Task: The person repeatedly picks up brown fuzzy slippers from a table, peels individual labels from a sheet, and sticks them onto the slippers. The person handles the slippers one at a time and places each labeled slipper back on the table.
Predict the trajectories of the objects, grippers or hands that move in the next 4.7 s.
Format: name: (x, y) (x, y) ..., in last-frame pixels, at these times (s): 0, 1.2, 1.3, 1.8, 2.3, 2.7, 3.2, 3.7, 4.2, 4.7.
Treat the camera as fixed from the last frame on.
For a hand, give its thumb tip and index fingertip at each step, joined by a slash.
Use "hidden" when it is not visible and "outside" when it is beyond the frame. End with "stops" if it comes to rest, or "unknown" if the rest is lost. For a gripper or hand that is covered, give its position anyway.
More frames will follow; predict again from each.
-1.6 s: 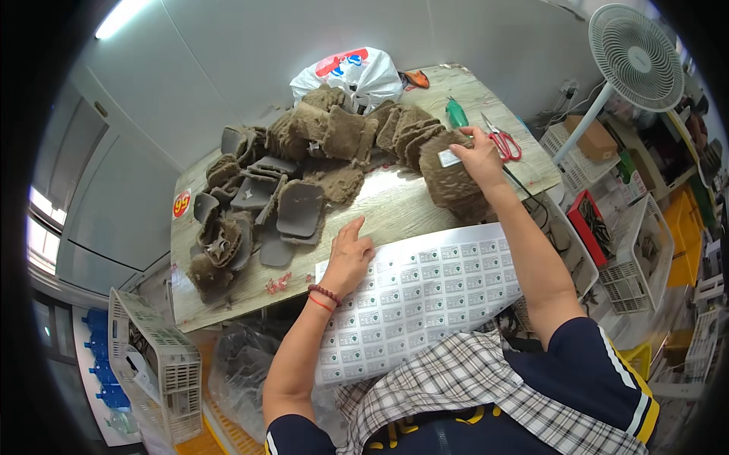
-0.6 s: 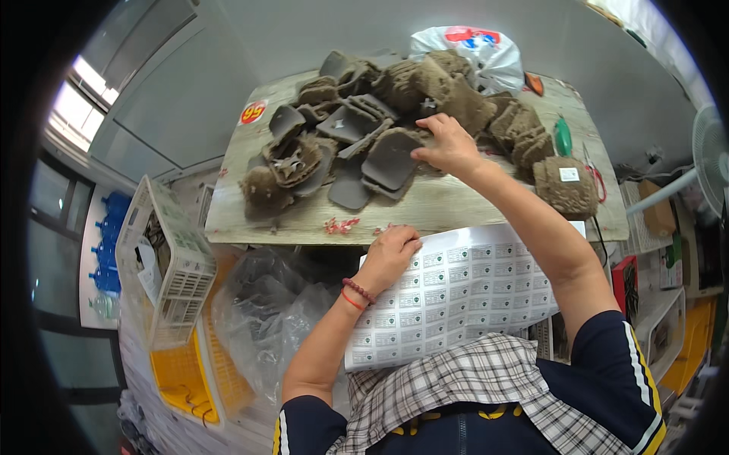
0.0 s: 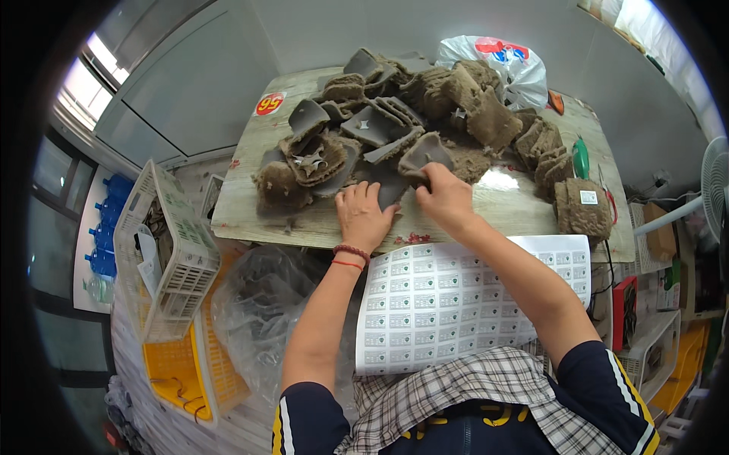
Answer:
brown fuzzy slipper piece: (425, 157) (455, 206) (455, 206) (475, 179) (469, 207) (469, 208) hidden hidden hidden hidden
brown fuzzy slipper piece: (385, 184) hidden hidden (464, 222) hidden hidden hidden hidden hidden hidden
brown fuzzy slipper piece: (394, 146) (394, 146) (394, 146) (394, 146) (394, 146) (396, 142) (469, 191) (470, 209) (475, 218) hidden
brown fuzzy slipper piece: hidden hidden hidden hidden hidden hidden (413, 170) (419, 169) (432, 141) (481, 196)
left hand: (391, 202)/(378, 185) (444, 209)/(441, 205) (446, 207)/(445, 202) (432, 191)/(430, 186) (445, 190)/(427, 170) (376, 155)/(381, 143) (451, 189)/(454, 181) (439, 197)/(438, 175) (415, 154)/(416, 139) (466, 198)/(451, 187)
right hand: (422, 187)/(424, 173) (468, 208)/(482, 205) (468, 213)/(486, 207) (492, 181)/(491, 183) (482, 211)/(498, 195) (475, 184)/(479, 174) (479, 173)/(480, 163) (480, 196)/(487, 180) (474, 154)/(456, 159) (475, 177)/(483, 158)

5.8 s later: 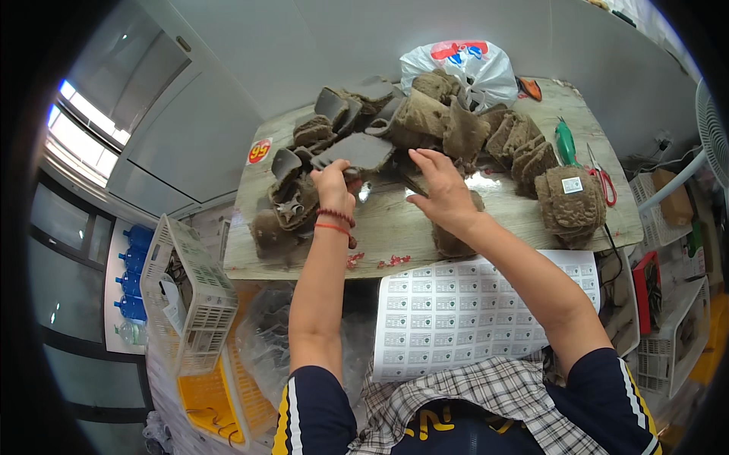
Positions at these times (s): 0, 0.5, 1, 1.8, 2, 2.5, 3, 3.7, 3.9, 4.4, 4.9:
brown fuzzy slipper piece: (355, 156) (401, 212) (474, 228) (465, 232) (462, 232) (451, 236) (459, 249) (459, 249) hidden hidden hidden
brown fuzzy slipper piece: hidden hidden hidden hidden hidden hidden hidden (450, 199) (464, 220) (457, 221) (456, 218)
left hand: (346, 160)/(328, 161) (351, 189)/(362, 180) (431, 177)/(444, 175) (443, 194)/(438, 183) (430, 189)/(421, 182) (412, 189)/(406, 185) (343, 181)/(348, 185) (403, 184)/(424, 195) (440, 200)/(440, 203) (427, 204)/(414, 207) (442, 280)/(439, 261)
right hand: (412, 197)/(413, 152) (414, 194)/(405, 181) (463, 181)/(458, 173) (462, 189)/(468, 182) (468, 184)/(471, 176) (437, 210)/(444, 180) (428, 225)/(439, 189) (459, 184)/(456, 178) (465, 203)/(473, 186) (463, 203)/(481, 179) (501, 265)/(509, 247)

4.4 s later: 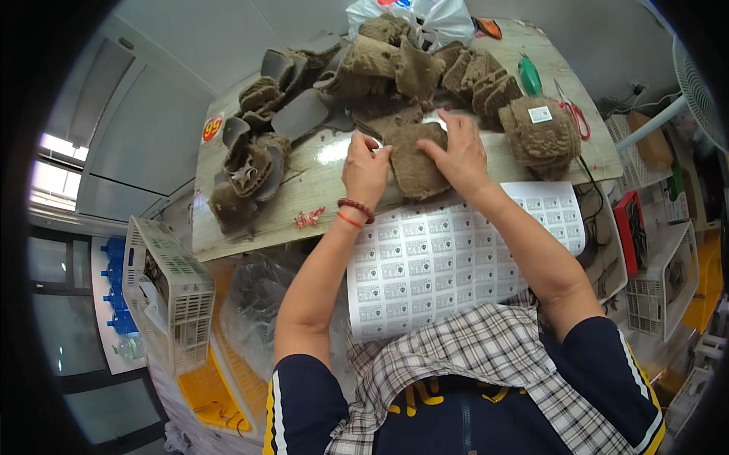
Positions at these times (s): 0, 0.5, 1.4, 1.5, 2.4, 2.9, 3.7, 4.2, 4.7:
white sheet of labels: (456, 259) (460, 263) (469, 272) (471, 272) (464, 262) (462, 255) (463, 251) (468, 253) (468, 255)
small white label: hidden hidden hidden (416, 203) (416, 204) (425, 148) (422, 151) stops
left hand: (386, 147)/(373, 151) (411, 223)/(406, 205) (393, 217)/(389, 202) (399, 215)/(397, 202) (399, 209)/(400, 201) (402, 196)/(403, 189) (406, 199)/(407, 192) stops
right hand: (424, 140)/(441, 114) (473, 203)/(479, 183) (462, 208)/(461, 185) (442, 208)/(438, 187) (432, 200)/(435, 198) (438, 138)/(440, 140) (429, 139)/(432, 140) (426, 146)/(433, 143) (434, 139)/(444, 120)

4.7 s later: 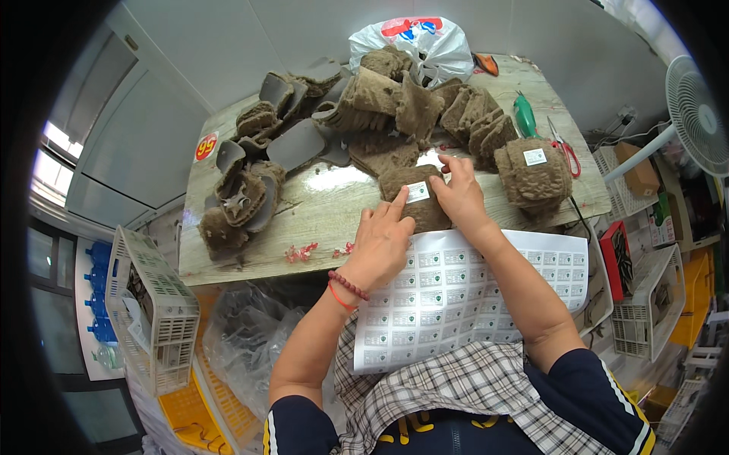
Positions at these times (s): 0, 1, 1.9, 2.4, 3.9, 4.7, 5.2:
brown fuzzy slipper piece: (415, 198) (521, 164) stops
small white label: (416, 192) (514, 155) stops
small white label: hidden (383, 255) (383, 254) (384, 254) (399, 251) stops
left hand: (400, 241)/(401, 236) (372, 252)/(381, 234) (374, 250)/(379, 231) (374, 250)/(380, 231) (389, 246)/(395, 246) stops
right hand: (430, 180)/(441, 159) (415, 237)/(408, 226) (402, 260)/(398, 246) (403, 259)/(398, 243) (409, 243)/(412, 244) (412, 246)/(414, 243) (413, 249)/(418, 241)

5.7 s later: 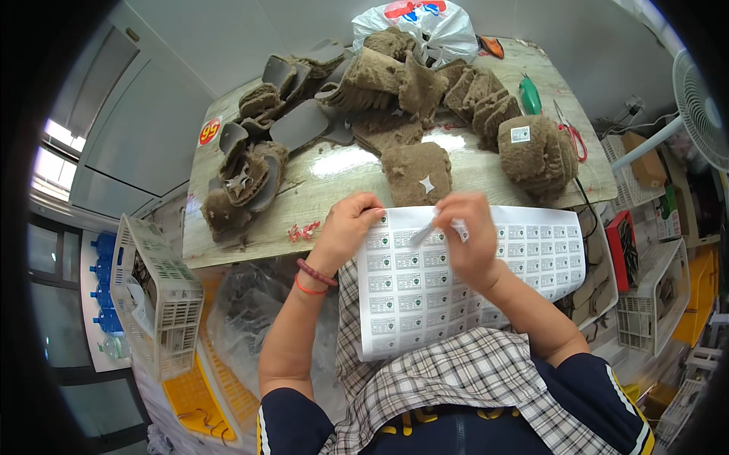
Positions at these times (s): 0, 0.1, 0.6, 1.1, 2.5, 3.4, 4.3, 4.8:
white sheet of labels: (465, 276) (467, 275) (471, 267) (478, 272) (485, 276) (486, 277) (487, 277) (471, 278)
brown fuzzy slipper piece with star: (417, 173) (417, 173) (417, 173) (417, 173) (417, 173) (417, 173) (418, 179) (518, 129)
small white label: (423, 234) (438, 178) (420, 161) (423, 156) (421, 176) (421, 175) (418, 172) (519, 120)
left hand: (381, 213)/(381, 216) (387, 206)/(385, 208) (398, 196)/(398, 196) (406, 199)/(406, 199) (420, 220)/(421, 216) (418, 223)/(417, 223) (414, 221)/(414, 222) (385, 216)/(392, 220)
right hand: (442, 211)/(443, 211) (453, 176)/(454, 176) (431, 150)/(434, 154) (433, 147)/(435, 151) (429, 162)/(434, 163) (429, 165)/(433, 165) (427, 160)/(438, 151) (539, 108)/(541, 103)

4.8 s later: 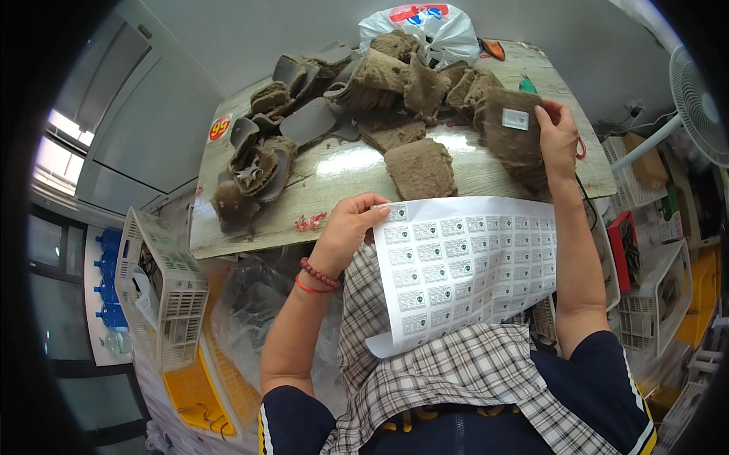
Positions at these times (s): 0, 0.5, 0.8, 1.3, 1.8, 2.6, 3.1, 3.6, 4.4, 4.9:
white sheet of labels: (469, 267) (467, 270) (465, 270) (471, 267) (479, 257) (481, 257) (482, 261) (484, 265) (488, 270) (478, 276)
brown fuzzy slipper piece: (420, 169) (420, 169) (420, 169) (420, 169) (420, 169) (420, 169) (420, 169) (420, 169) (413, 167) (440, 153)
brown fuzzy slipper piece with star: (513, 126) (488, 146) hidden hidden hidden hidden hidden hidden hidden hidden
small white label: (395, 213) (389, 212) (387, 211) (421, 180) (422, 167) (420, 172) (420, 174) (420, 172) (411, 171) (445, 145)
left hand: (387, 208)/(393, 212) (374, 203)/(383, 206) (370, 199)/(382, 203) (377, 203)/(372, 207) (407, 195)/(404, 189) (411, 198)/(411, 180) (420, 205)/(418, 178) (419, 207)/(419, 179) (409, 217)/(405, 185) (398, 236)/(401, 213)
right hand: (533, 106)/(535, 101) (408, 220)/(403, 200) (406, 219)/(403, 208) (433, 180)/(433, 178) (428, 155)/(430, 156) (427, 161)/(431, 159) (426, 167)/(428, 154) (430, 164)/(436, 137) (414, 162)/(432, 132) (454, 118)/(453, 110)

